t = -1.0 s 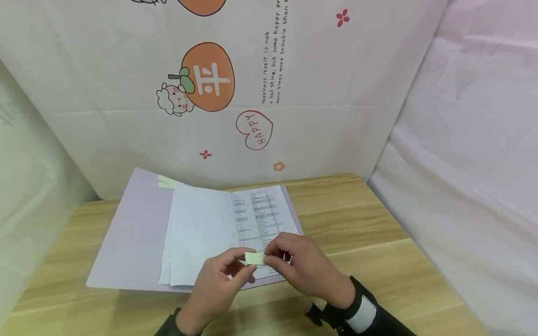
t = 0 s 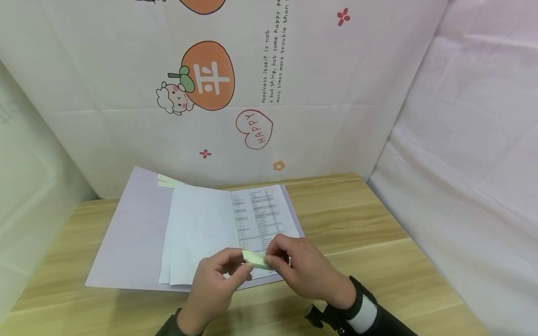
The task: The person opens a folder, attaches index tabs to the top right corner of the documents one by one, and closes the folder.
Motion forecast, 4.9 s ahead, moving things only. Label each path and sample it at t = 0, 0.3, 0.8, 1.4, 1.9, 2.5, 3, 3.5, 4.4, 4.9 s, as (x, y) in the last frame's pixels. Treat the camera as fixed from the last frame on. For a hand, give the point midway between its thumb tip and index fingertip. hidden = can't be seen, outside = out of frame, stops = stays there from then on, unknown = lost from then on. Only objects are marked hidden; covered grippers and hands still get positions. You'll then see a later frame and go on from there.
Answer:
pad of light green index tabs: (256, 261) (257, 261) (242, 257) (291, 286) (308, 300) (312, 296) (341, 285) (350, 278) (349, 277) (339, 281)
light green index tab: hidden (256, 255) (271, 247) (303, 231) (311, 232) (316, 231) (317, 231) (317, 233) (316, 232) (298, 230)
left hand: (259, 261) (258, 261) (246, 253) (287, 295) (305, 309) (301, 333) (328, 316) (338, 310) (335, 311) (293, 253)
right hand: (271, 261) (272, 261) (287, 251) (318, 237) (326, 238) (331, 237) (331, 237) (332, 239) (330, 238) (312, 236)

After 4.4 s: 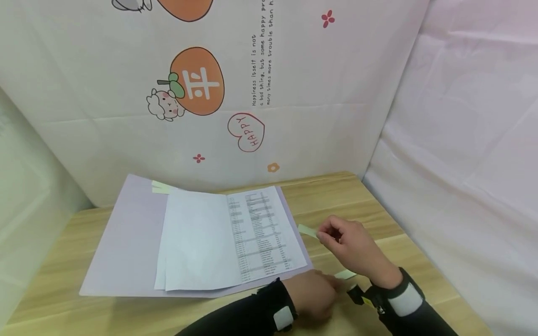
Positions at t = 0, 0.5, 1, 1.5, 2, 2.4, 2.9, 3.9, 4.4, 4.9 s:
light green index tab: (309, 231) (292, 230) (264, 237) (266, 237) (273, 215) (279, 183) (273, 182) (274, 184) hidden hidden
left hand: (333, 309) (287, 252) (262, 238) (260, 238) (264, 218) (266, 199) (267, 195) (269, 200) stops
right hand: (323, 236) (306, 235) (281, 242) (274, 238) (276, 220) (283, 189) (277, 187) (281, 192) (278, 181) (279, 193)

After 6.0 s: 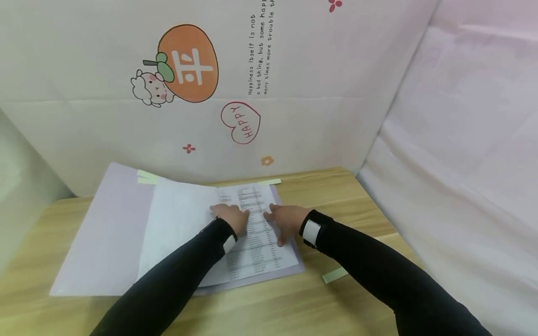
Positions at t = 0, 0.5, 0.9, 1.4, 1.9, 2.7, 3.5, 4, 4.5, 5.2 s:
light green index tab: (270, 182) (270, 182) (270, 182) (270, 182) (270, 182) (269, 177) (243, 176) (224, 175) (206, 179) hidden
white page with printed table: (255, 230) (255, 230) (255, 230) (255, 230) (255, 230) (251, 227) (246, 216) (244, 221) (230, 222) (192, 228)
left hand: (251, 220) (231, 263) (235, 266) (231, 290) (236, 293) (239, 273) (260, 238) (249, 239) (231, 249) (190, 268)
right hand: (275, 229) (275, 229) (276, 229) (276, 230) (279, 239) (282, 222) (260, 234) (269, 238) (282, 249) (282, 248)

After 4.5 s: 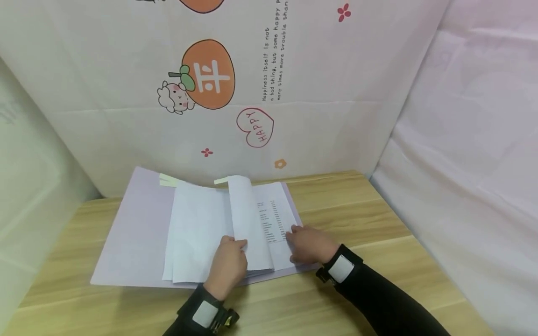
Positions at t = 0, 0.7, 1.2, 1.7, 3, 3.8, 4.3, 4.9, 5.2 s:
white page with printed table: (245, 221) (210, 226) (207, 229) (202, 233) stops
left hand: (247, 246) (209, 262) (206, 259) (258, 290) (256, 290) stops
right hand: (295, 248) (294, 247) (294, 248) (290, 248) (242, 220) (265, 264) (313, 256) (356, 269) (357, 272)

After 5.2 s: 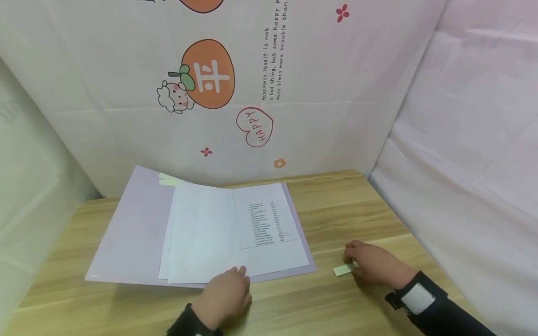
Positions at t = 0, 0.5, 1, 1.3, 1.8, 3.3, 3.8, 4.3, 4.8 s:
pad of light green index tabs: (346, 269) (346, 265) (319, 242) (285, 240) (263, 257) (259, 261) (260, 261) (261, 265) (247, 257)
left hand: (255, 289) (255, 290) (253, 291) (260, 275) (265, 256) (267, 262) (266, 261) (262, 261) (252, 258)
right hand: (355, 268) (357, 265) (330, 247) (299, 244) (277, 259) (271, 261) (271, 260) (272, 259) (281, 254)

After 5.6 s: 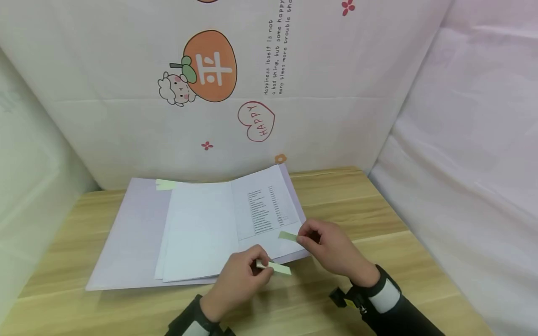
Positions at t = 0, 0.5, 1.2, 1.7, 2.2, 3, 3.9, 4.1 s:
pad of light green index tabs: (276, 268) (301, 281) (296, 285) (322, 279) (337, 271) (344, 266) (330, 270) (330, 270)
light green index tab: (289, 236) (304, 235) (315, 232) (319, 233) (320, 232) (319, 230) (286, 228) (280, 230)
left hand: (275, 270) (298, 287) (283, 305) (313, 298) (327, 295) (328, 297) (282, 231) (277, 231)
right hand: (302, 240) (316, 238) (327, 236) (331, 237) (333, 237) (332, 235) (301, 232) (295, 234)

